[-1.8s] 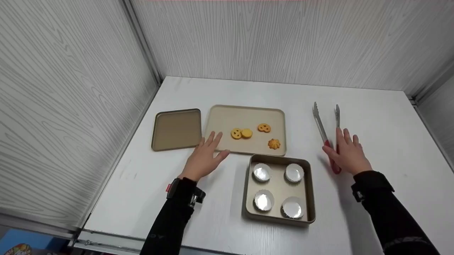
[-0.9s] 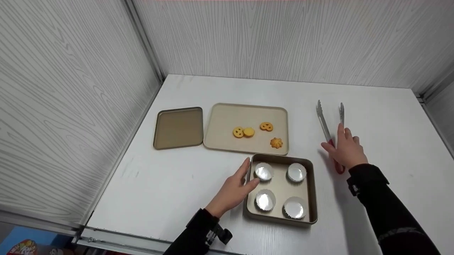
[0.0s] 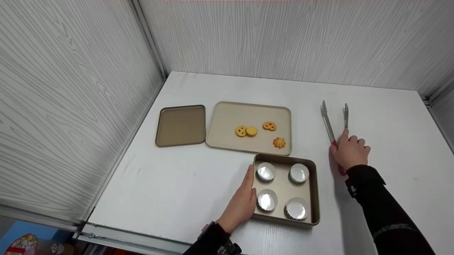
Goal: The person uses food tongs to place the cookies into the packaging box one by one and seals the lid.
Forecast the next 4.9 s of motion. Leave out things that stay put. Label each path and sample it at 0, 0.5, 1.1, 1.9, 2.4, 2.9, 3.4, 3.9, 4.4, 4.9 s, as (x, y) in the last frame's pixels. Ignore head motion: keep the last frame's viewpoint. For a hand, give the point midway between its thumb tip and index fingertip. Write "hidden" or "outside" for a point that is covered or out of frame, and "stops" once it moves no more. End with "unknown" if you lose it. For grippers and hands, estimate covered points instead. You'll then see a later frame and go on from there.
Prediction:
metal tongs with red handle: (338, 135) (338, 132) (337, 128) (312, 134) (304, 138) (299, 135) (299, 135) (302, 135) (312, 136) (321, 142)
pretzel-shaped cookie: (270, 126) (270, 126) (270, 126) (270, 126) (270, 126) (269, 125) (271, 125) (274, 124) (281, 123) (287, 129)
right hand: (336, 134) (341, 134) (341, 138) (323, 143) (315, 144) (311, 142) (312, 144) (318, 144) (329, 144) (344, 150)

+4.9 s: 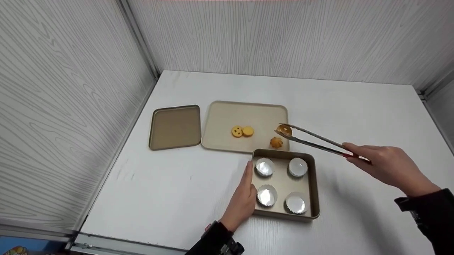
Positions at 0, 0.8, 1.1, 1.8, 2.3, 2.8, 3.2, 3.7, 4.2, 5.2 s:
metal tongs with red handle: (320, 142) (340, 163) (341, 169) (336, 173) (330, 172) (328, 171) (328, 170) (329, 169) (329, 155) (319, 144)
pretzel-shaped cookie: (284, 130) (300, 151) (301, 160) (300, 166) (295, 165) (293, 164) (291, 166) stops
right hand: (343, 151) (370, 170) (365, 174) (362, 177) (358, 178) (355, 177) (355, 176) (355, 174) (355, 162) (341, 149)

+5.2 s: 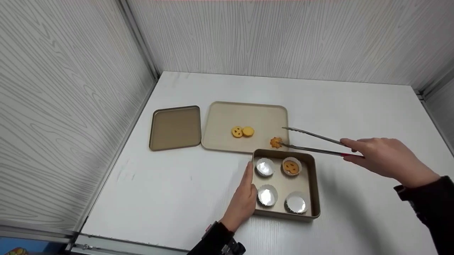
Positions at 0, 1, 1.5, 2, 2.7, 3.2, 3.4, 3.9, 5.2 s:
metal tongs with red handle: (319, 144) (307, 143) (308, 143) (307, 144) (310, 147) (314, 146) (315, 147) (316, 154) (307, 171)
flower-shaped cookie: (276, 142) (276, 142) (276, 141) (276, 141) (278, 140) (278, 136) (279, 137) (276, 143) (268, 163)
right hand: (340, 149) (332, 150) (332, 152) (333, 155) (331, 154) (337, 154) (340, 156) (343, 161) (333, 174)

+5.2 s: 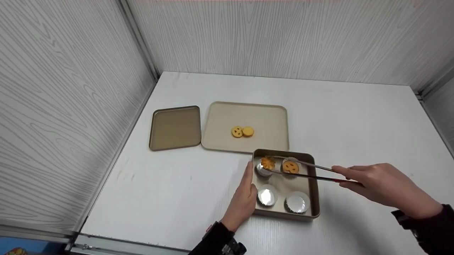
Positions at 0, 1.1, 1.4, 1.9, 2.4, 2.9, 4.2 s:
metal tongs with red handle: (306, 171) (303, 171) (303, 171) (302, 172) (302, 170) (303, 169) (299, 147)
right hand: (333, 174) (328, 174) (328, 175) (328, 174) (329, 175) (330, 174) (324, 154)

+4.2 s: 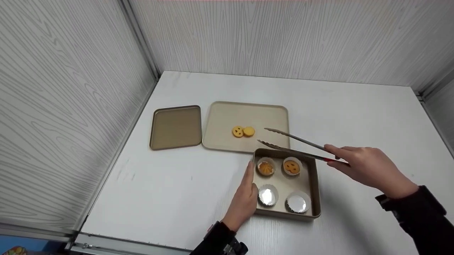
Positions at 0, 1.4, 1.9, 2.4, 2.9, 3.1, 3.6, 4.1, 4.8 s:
metal tongs with red handle: (300, 147) (276, 138) (276, 137) (276, 136) (275, 136) (276, 135) (278, 136) (282, 138) (293, 140)
plain round yellow cookie: (249, 132) (249, 132) (249, 130) (250, 130) (251, 130) (253, 128) (254, 128) (256, 130) (264, 128)
right hand: (325, 154) (295, 141) (293, 141) (294, 141) (294, 141) (295, 142) (297, 144) (301, 146) (315, 151)

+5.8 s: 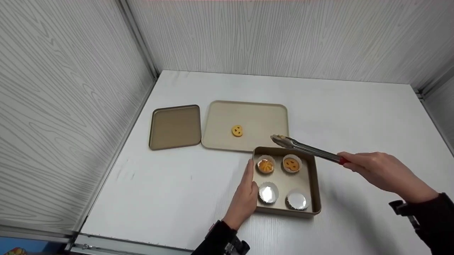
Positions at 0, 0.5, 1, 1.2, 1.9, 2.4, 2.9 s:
metal tongs with red handle: (314, 151) (318, 158) (322, 164) (324, 167) (329, 177) (333, 183) (335, 185)
right hand: (338, 161) (344, 167) (352, 174) (353, 176) (364, 183) (369, 190) (372, 193)

